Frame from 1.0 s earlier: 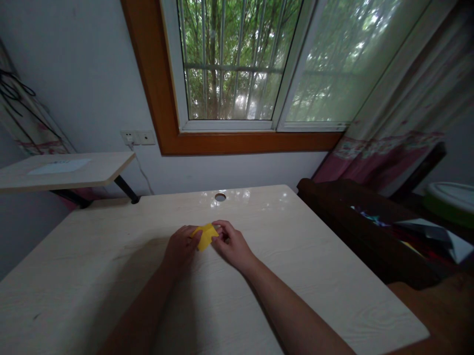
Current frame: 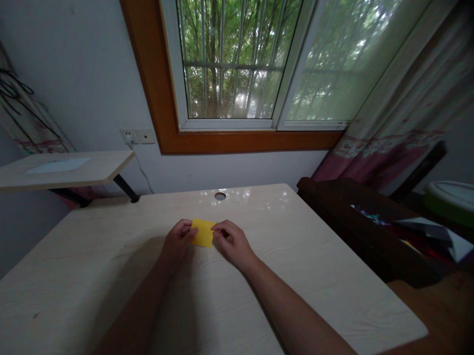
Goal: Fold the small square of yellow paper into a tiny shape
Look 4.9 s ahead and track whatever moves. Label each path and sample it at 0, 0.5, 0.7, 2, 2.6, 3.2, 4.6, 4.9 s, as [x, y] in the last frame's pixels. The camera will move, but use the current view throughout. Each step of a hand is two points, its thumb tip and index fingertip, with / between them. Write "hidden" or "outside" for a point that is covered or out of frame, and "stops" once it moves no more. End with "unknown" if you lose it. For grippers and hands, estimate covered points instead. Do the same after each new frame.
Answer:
left hand: [197, 228]/[197, 227] [199, 230]/[198, 221] [196, 226]/[201, 222] [202, 233]/[202, 227] [205, 234]/[207, 234] [207, 237]/[208, 236] [205, 235]/[206, 237] [203, 233]/[204, 235]

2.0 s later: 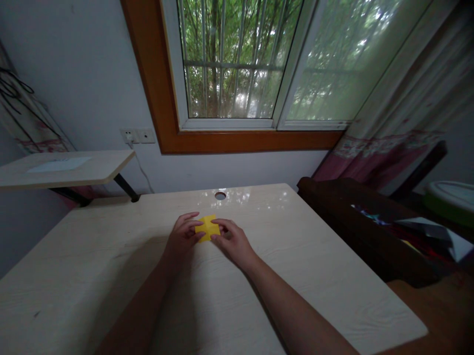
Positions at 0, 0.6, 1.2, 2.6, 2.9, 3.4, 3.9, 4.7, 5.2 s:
left hand: [203, 232]/[203, 226] [205, 234]/[207, 233] [208, 236]/[208, 235] [205, 235]/[206, 236] [203, 233]/[204, 235] [198, 230]/[200, 232] [202, 232]/[204, 233] [199, 230]/[201, 232] [198, 229]/[200, 231]
right hand: [214, 237]/[213, 222] [212, 236]/[211, 227] [212, 236]/[211, 235] [213, 235]/[211, 236] [216, 232]/[213, 234] [218, 230]/[216, 231] stops

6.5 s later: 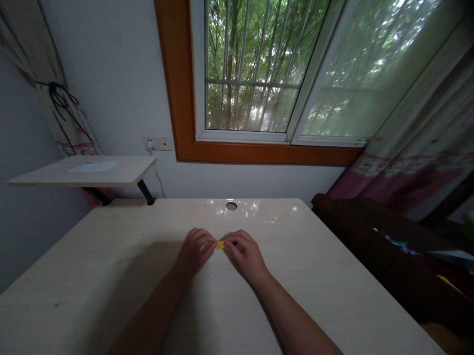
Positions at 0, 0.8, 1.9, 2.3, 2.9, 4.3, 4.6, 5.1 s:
left hand: [215, 243]/[217, 245] [216, 245]/[218, 247] [215, 244]/[217, 247] [210, 238]/[211, 241] [213, 243]/[214, 247] [215, 243]/[212, 224] [216, 244]/[215, 231] [215, 242]/[214, 240]
right hand: [228, 243]/[225, 244] [226, 246]/[222, 246] [227, 244]/[223, 245] [235, 235]/[231, 239] [229, 239]/[226, 241] [227, 246]/[227, 234] [228, 243]/[225, 238] [228, 241]/[226, 233]

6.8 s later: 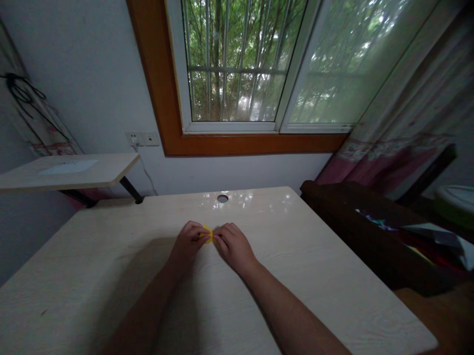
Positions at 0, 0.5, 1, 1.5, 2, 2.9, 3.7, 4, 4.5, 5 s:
left hand: [209, 236]/[210, 235] [207, 236]/[209, 238] [207, 238]/[208, 240] [204, 234]/[205, 236] [206, 236]/[206, 238] [205, 233]/[207, 231] [201, 230]/[202, 229] [204, 234]/[206, 232] [207, 236]/[209, 237] [209, 238]/[210, 238]
right hand: [216, 238]/[214, 238] [215, 238]/[213, 238] [213, 240]/[211, 239] [223, 230]/[221, 230] [216, 236]/[212, 235] [222, 230]/[217, 231] [221, 233]/[218, 225] [218, 235]/[215, 230] [215, 238]/[212, 236] [215, 239]/[211, 237]

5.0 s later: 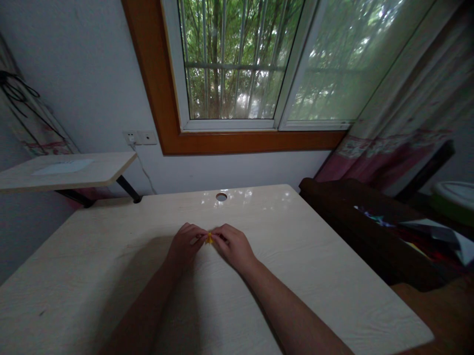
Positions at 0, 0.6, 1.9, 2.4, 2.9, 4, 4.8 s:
right hand: [214, 237]/[210, 236] [215, 239]/[210, 238] [217, 235]/[214, 236] [214, 237]/[213, 236] [213, 237]/[213, 235] [213, 237]/[215, 231] [211, 241]/[213, 227]

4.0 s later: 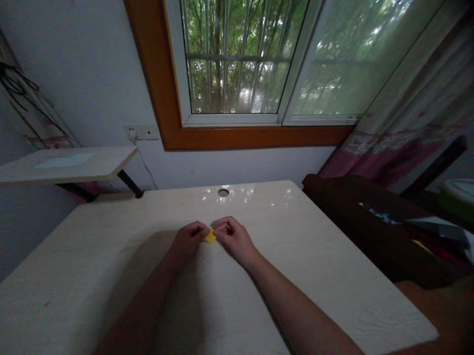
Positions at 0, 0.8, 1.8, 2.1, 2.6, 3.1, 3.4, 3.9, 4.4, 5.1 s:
right hand: [215, 232]/[217, 226] [213, 236]/[215, 222] [217, 231]/[218, 221] [218, 229]/[219, 222] [220, 226]/[226, 217] [217, 229]/[219, 220] [216, 230]/[215, 233] stops

